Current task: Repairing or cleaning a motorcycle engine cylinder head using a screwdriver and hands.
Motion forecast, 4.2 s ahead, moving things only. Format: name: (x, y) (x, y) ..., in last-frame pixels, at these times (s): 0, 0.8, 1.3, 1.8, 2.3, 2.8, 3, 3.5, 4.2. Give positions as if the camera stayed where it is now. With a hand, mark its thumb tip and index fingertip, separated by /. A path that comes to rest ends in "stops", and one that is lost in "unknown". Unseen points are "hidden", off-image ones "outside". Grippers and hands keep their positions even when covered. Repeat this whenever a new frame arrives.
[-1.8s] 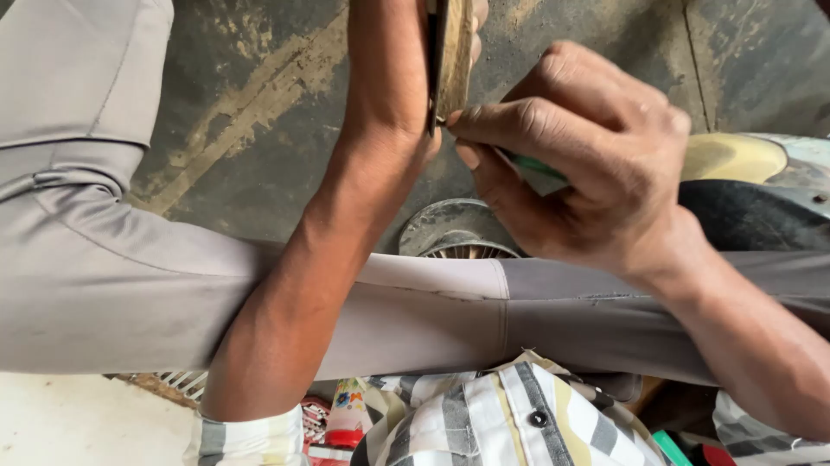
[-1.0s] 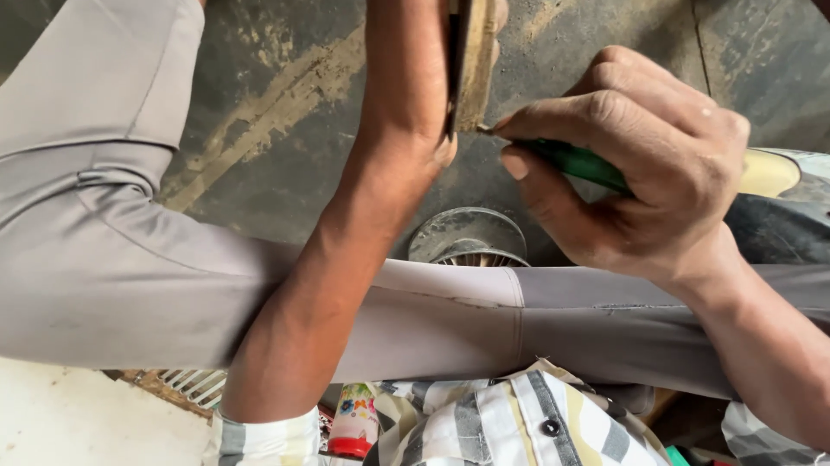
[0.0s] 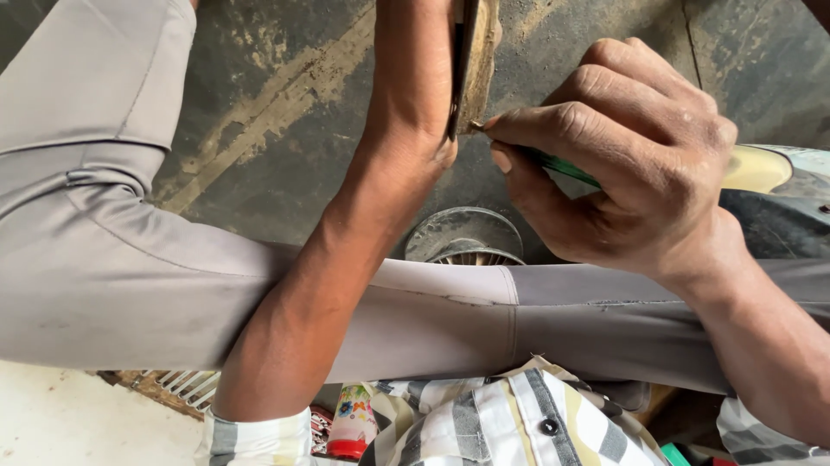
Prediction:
dusty curved brake shoe: (475, 58) (483, 68) (472, 73) (480, 68) (460, 63) (463, 68) (454, 53) (442, 54) (451, 57)
green-handled screwdriver: (551, 160) (554, 161) (536, 187) (562, 165) (553, 168) (536, 161) (544, 158) (515, 184) (542, 171)
left hand: outside/(466, 36) outside/(467, 38) outside/(471, 41) outside/(474, 39) outside/(448, 34) outside/(454, 32) outside/(464, 40) outside/(425, 22) outside/(420, 41)
right hand: (500, 134)/(502, 128) (526, 140)/(513, 130) (492, 163)/(490, 140) (523, 139)/(512, 126) (516, 140)/(511, 133) (497, 135)/(484, 111) (501, 132)/(495, 101) (470, 137)/(475, 130) (497, 131)/(507, 103)

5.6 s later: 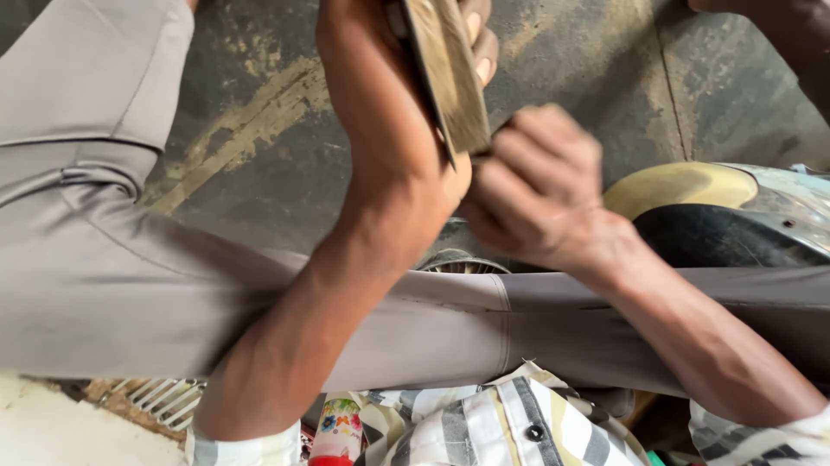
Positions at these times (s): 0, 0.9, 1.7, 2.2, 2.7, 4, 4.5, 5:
dusty curved brake shoe: (446, 71) (459, 65) (450, 68) (487, 94) (474, 82) (484, 81) (487, 94) (459, 92)
green-handled screwdriver: (512, 181) (530, 205) (537, 196) (657, 60) (566, 145) (570, 144) (570, 150) (548, 155)
left hand: outside/(421, 14) outside/(440, 39) outside/(424, 40) outside/(489, 51) outside/(467, 57) outside/(478, 68) outside/(486, 79) outside/(454, 46)
right hand: (477, 177)/(490, 178) (505, 156)/(509, 147) (490, 157)/(501, 138) (592, 72)/(594, 39) (526, 116)/(529, 85) (511, 103)/(529, 60) (520, 98)/(545, 59) (493, 122)/(521, 89)

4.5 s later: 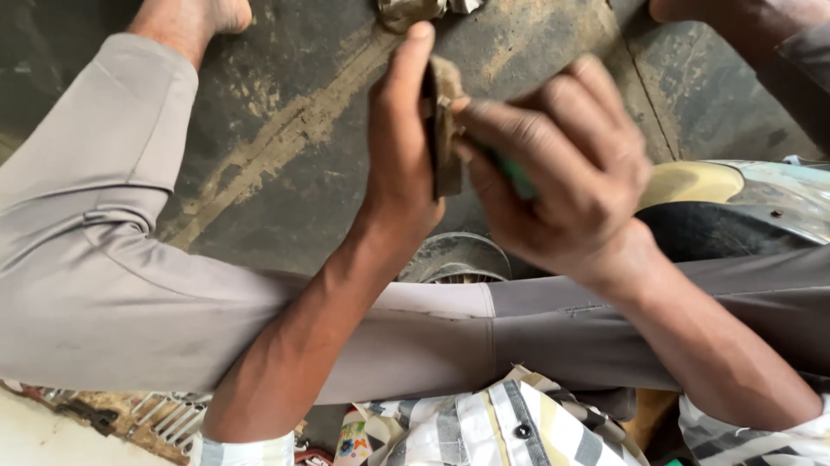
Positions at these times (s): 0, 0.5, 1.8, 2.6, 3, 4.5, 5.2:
dusty curved brake shoe: (446, 126) (423, 126) (425, 120) (412, 123) (419, 121) (417, 120) (411, 120)
green-handled screwdriver: (510, 168) (493, 174) (507, 177) hidden hidden hidden hidden
left hand: (415, 47)/(446, 113) (383, 39)/(414, 88) (384, 24)/(416, 76) (381, 28)/(423, 81) (385, 38)/(421, 82) (375, 34)/(415, 81) (382, 41)/(420, 86)
right hand: (465, 129)/(472, 97) (445, 150)/(457, 123) (463, 151)/(472, 125) (453, 174)/(447, 152) (467, 157)/(462, 140) (466, 178)/(461, 159) (462, 186)/(463, 168)

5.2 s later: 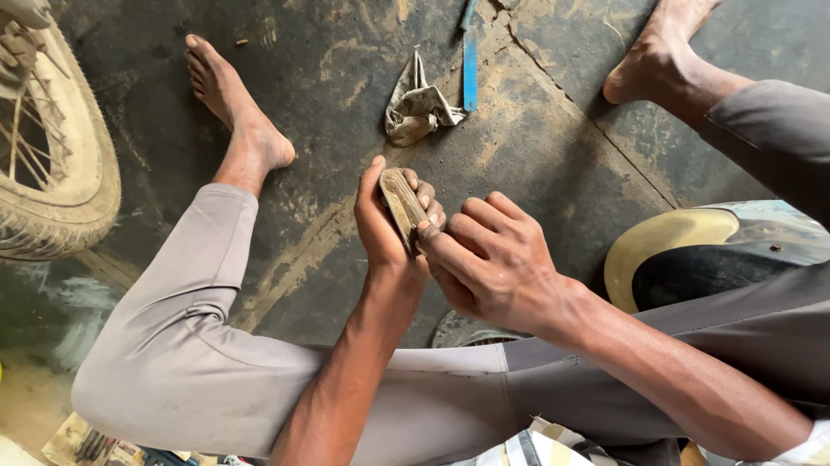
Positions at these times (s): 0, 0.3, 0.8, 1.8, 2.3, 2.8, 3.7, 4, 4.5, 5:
green-handled screwdriver: hidden hidden (472, 221) hidden hidden (446, 244) (447, 254) stops
left hand: (374, 159)/(406, 184) (385, 172)/(413, 193) (366, 156)/(401, 180) (348, 161)/(394, 177) (334, 157)/(390, 174) (335, 163)/(388, 183) (334, 166)/(386, 183) (341, 168)/(393, 189) (330, 167)/(378, 193) (341, 163)/(385, 191)
right hand: (443, 256)/(436, 244) (450, 245)/(435, 222) (440, 219)/(441, 195) (441, 250)/(410, 218) (437, 256)/(402, 221) (421, 233)/(409, 203) (423, 233)/(412, 206) (425, 231)/(416, 204) stops

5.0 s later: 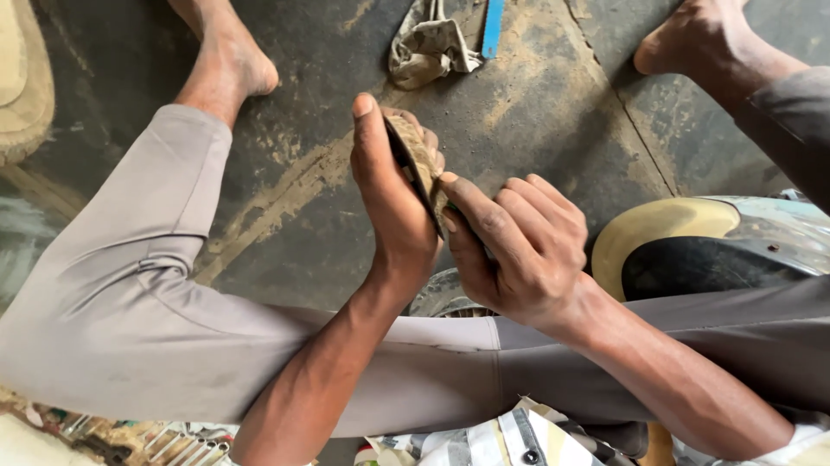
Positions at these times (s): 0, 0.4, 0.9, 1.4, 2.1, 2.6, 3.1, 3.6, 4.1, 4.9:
dusty curved brake shoe: (418, 171) (423, 171) (429, 176) (429, 177) (414, 179) (423, 169) (434, 175) (428, 171) (432, 180) (431, 173)
green-handled screwdriver: (476, 233) (475, 231) (480, 233) (481, 234) (493, 213) (474, 231) (486, 227) (482, 232) (486, 229) (481, 220)
left hand: (354, 106)/(401, 149) (368, 116)/(415, 147) (373, 112)/(422, 153) (383, 115)/(418, 157) (364, 110)/(403, 142) (367, 99)/(410, 146) (409, 128)/(424, 128) (381, 109)/(420, 144) (413, 128)/(424, 148) (433, 127)/(433, 136)
right hand: (450, 200)/(453, 173) (453, 206)/(457, 172) (456, 201)/(460, 170) (459, 201)/(457, 169) (477, 189)/(480, 157) (455, 201)/(460, 167) (464, 193)/(468, 159) (459, 200)/(462, 167) (462, 192)/(466, 161) (462, 191)/(463, 155)

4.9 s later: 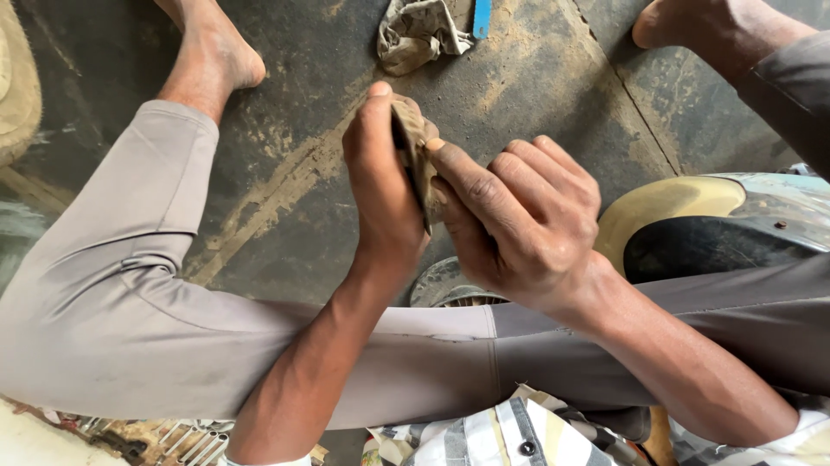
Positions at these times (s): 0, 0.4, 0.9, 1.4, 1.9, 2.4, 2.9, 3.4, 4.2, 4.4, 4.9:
dusty curved brake shoe: (414, 160) (410, 162) (418, 158) (443, 173) (437, 167) (437, 172) (427, 169) stops
green-handled screwdriver: (464, 207) (464, 216) (464, 209) (491, 196) (479, 209) (481, 215) (477, 217) (488, 201) (485, 193) (480, 196) (478, 191)
left hand: (413, 112)/(415, 122) (365, 96)/(401, 133) (399, 107)/(412, 120) (397, 101)/(425, 151) (392, 98)/(421, 143) (429, 109)/(425, 124) (401, 97)/(426, 147) (412, 98)/(431, 151) (409, 102)/(433, 147) (403, 106)/(429, 150) (402, 100)/(433, 147)
right hand: (445, 178)/(443, 140) (440, 178)/(439, 145) (443, 171)/(443, 141) (468, 154)/(465, 125) (454, 171)/(453, 143) (456, 175)/(452, 146) (448, 187)/(440, 157) (448, 178)/(443, 149) (450, 171)/(443, 142) (450, 175)/(440, 145) (450, 166)/(442, 125)

